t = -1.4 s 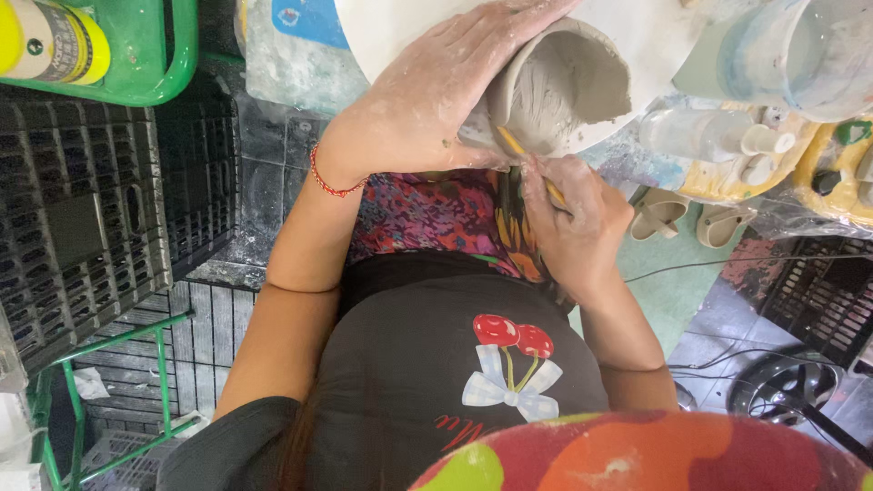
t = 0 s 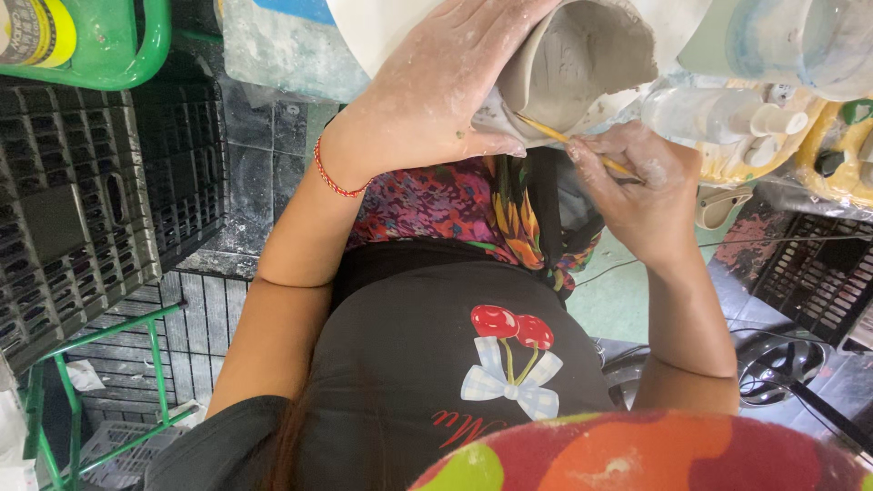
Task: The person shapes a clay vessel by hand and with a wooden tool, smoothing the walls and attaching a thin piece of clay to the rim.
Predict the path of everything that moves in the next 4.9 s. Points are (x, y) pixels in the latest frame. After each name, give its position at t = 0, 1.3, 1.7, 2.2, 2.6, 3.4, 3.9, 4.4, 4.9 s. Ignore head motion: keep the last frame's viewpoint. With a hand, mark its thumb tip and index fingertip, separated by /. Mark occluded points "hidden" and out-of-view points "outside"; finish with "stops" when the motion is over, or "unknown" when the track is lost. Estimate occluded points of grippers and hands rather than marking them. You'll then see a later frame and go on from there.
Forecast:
yellow sculpting tool: (576, 145) (670, 141) (650, 117) (620, 119) (606, 125) (584, 140) (575, 151) (665, 153) (644, 139)
grey clay vessel: (580, 61) (617, 57) (620, 58) (616, 56) (618, 56) (624, 58) (622, 61) (626, 59) (604, 63)
left hand: (519, 158)/outside (574, 129)/(561, 3) (569, 132)/(565, 5) (567, 131)/(569, 5) (567, 130)/(575, 9) (558, 132)/(581, 12) (559, 135)/(577, 15) (556, 137)/(579, 13) (535, 144)/(555, 9)
right hand: (577, 148)/(595, 149) (680, 146)/(683, 149) (645, 114)/(647, 123) (604, 125)/(616, 118) (583, 138)/(599, 124) (562, 149)/(577, 139) (555, 155)/(569, 150) (679, 171)/(682, 165) (660, 154)/(660, 160)

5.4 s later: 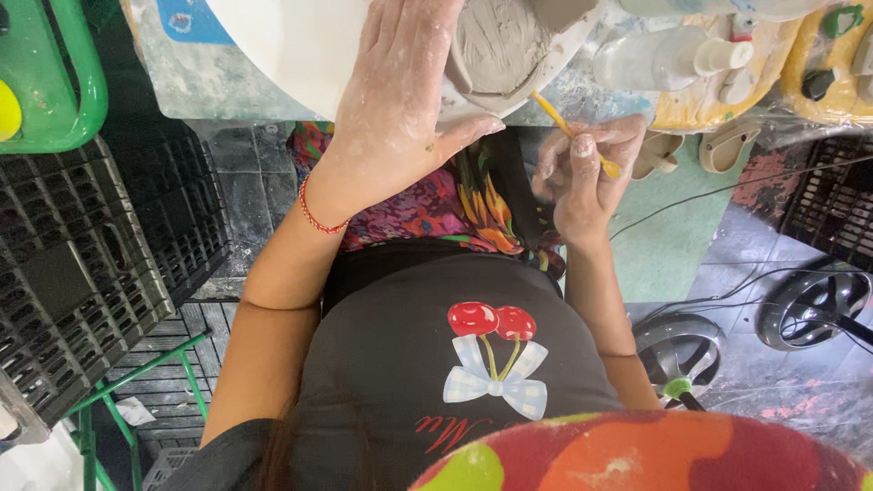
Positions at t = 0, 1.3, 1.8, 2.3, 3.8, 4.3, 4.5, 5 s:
yellow sculpting tool: (573, 134) (570, 145) (568, 163) (583, 213) outside (386, 40) stops
grey clay vessel: (507, 41) (505, 39) outside stops
flat clay strip: hidden hidden (430, 30) (519, 173) (317, 125) (381, 102) (388, 139) outside
left hand: (486, 127)/outside (476, 138)/(499, 44) (485, 149)/(511, 111) (467, 157)/(482, 141) (308, 129)/(292, 88) (374, 111)/(374, 63) (407, 146)/(401, 85) (324, 25)/outside
right hand: (588, 137)/(592, 139) (601, 151)/(590, 149) (601, 159)/(590, 161) (612, 209)/(607, 187) (371, 103)/(359, 18) (447, 144)/(448, 66) (425, 152)/(444, 126) (726, 105)/(720, 88)

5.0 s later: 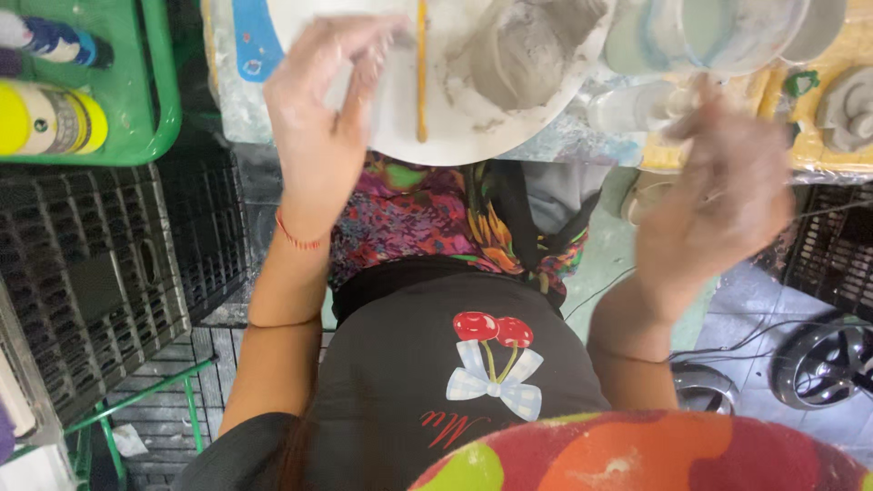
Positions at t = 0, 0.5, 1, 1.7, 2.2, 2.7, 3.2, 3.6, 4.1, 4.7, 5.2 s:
flat clay strip: (382, 41) (388, 1) (367, 21) stops
small clay piece: hidden (730, 6) (641, 75) (512, 176) (526, 190) (523, 194) (521, 200) (521, 191) (526, 206) (505, 205) (499, 208)
left hand: (374, 63)/(381, 39) (408, 14)/outside (464, 61)/(570, 23) (477, 80)/(570, 74) (484, 96)/(594, 103) (488, 97)/(585, 102) (450, 102)/(587, 75) (438, 107)/(580, 99) (449, 120)/(583, 124) (442, 113)/(569, 43) (454, 108)/(598, 107)
right hand: (691, 127)/(684, 113) (733, 36)/(781, 13) (555, 188)/(584, 192) (484, 217)/(503, 177) (527, 188)/(585, 132) (525, 208)/(574, 154) (534, 199)/(579, 135) (524, 214)/(596, 144) (528, 209)/(574, 159) (497, 194)/(522, 208) (502, 214)/(549, 197)

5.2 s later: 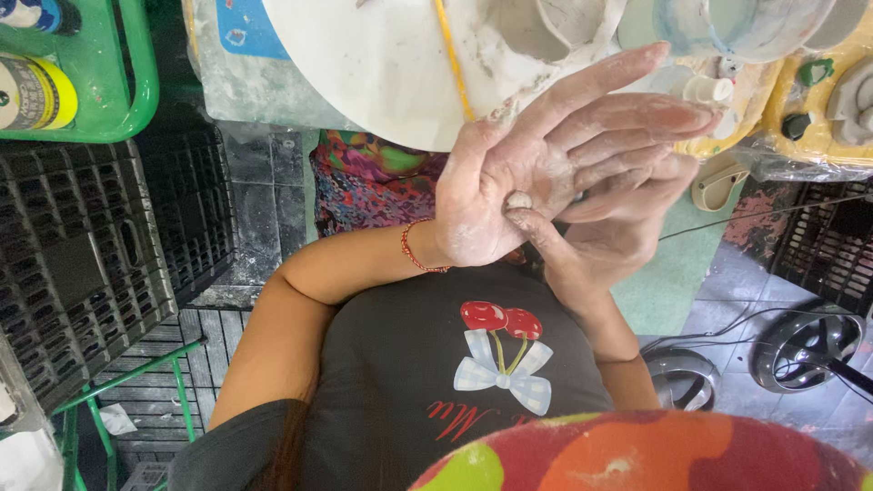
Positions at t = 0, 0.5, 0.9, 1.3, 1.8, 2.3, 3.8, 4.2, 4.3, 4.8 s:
small clay piece: (518, 202) (535, 201) (531, 195) (520, 203) (532, 208) (531, 203) (527, 204) (574, 212) (555, 215) (519, 198)
left hand: (480, 91)/(635, 95) (531, 108)/(650, 149) (492, 64)/(639, 66) (456, 82)/(620, 36) (504, 113)/(637, 102) (497, 102)/(620, 83) (496, 104)/(623, 66) (473, 100)/(608, 58) (473, 99)/(611, 52) (448, 95)/(592, 45)
right hand: (517, 207)/(570, 190) (542, 205)/(608, 152) (554, 216)/(593, 187) (518, 202)/(536, 193) (544, 223)/(586, 191) (530, 212)/(656, 177) (521, 214)/(588, 183) (560, 213)/(586, 207) (533, 225)/(573, 217) (491, 258)/(499, 201)

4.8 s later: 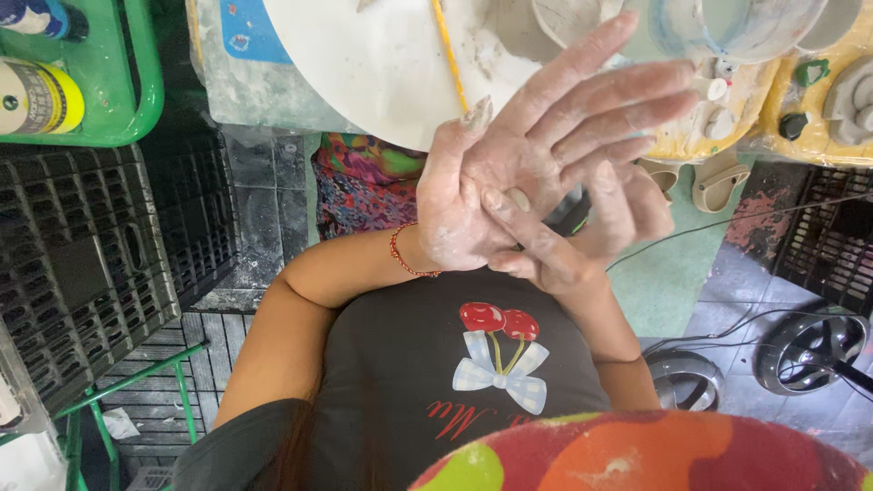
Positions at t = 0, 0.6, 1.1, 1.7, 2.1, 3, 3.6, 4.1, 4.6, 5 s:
small clay piece: (517, 200) (520, 188) (522, 178) (553, 236) (550, 235) (552, 221) (556, 203) (552, 182) (540, 82) (543, 65)
left hand: (446, 101)/(586, 50) (425, 52)/outside (471, 118)/(571, 59) (546, 245)/(563, 233) (542, 251)/(559, 232) (536, 234)/(553, 216) (537, 210)/(553, 192) (538, 192)/(557, 168) (508, 108)/(498, 33) (504, 87)/outside
right hand: (491, 260)/(498, 204) (497, 288)/(505, 177) (520, 227)/(532, 165) (538, 246)/(559, 225) (543, 233)/(559, 227) (544, 235)/(565, 219) (536, 215)/(562, 185) (541, 181)/(565, 176) (542, 95)/(557, 84) (548, 71)/(591, 81)

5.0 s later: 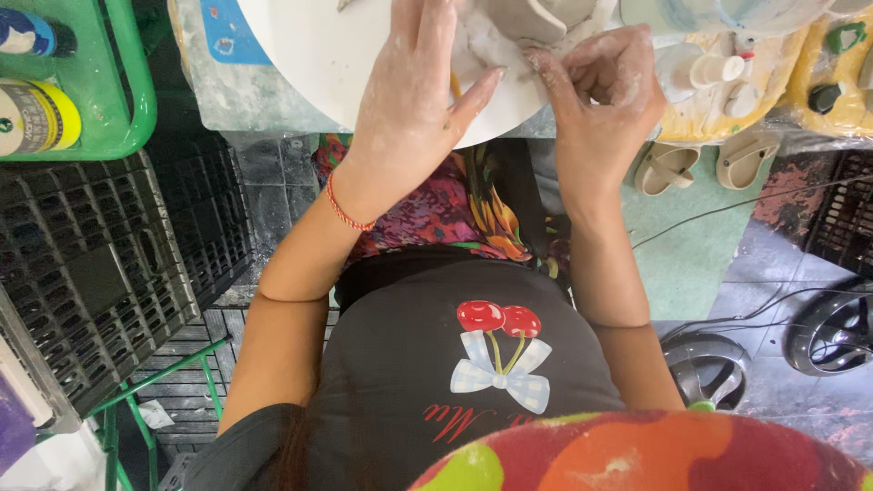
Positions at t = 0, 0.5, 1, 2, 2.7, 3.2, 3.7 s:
yellow sculpting tool: (454, 82) (454, 82) (454, 82) (422, 44) outside outside (577, 99)
grey clay vessel: (537, 19) (541, 28) (543, 31) (545, 35) (540, 7) outside (545, 11)
small clay piece: (532, 49) (522, 66) (524, 72) hidden hidden hidden hidden
left hand: (490, 76)/outside (494, 68)/outside (486, 71)/outside outside/(357, 11) (495, 91)/outside (499, 73)/outside (484, 83)/outside
right hand: (538, 55)/(585, 63) (536, 75)/(571, 74) (529, 81)/(551, 77) (415, 97)/(448, 77) (807, 24)/(859, 3) (780, 80)/(812, 70) (564, 91)/(587, 97)

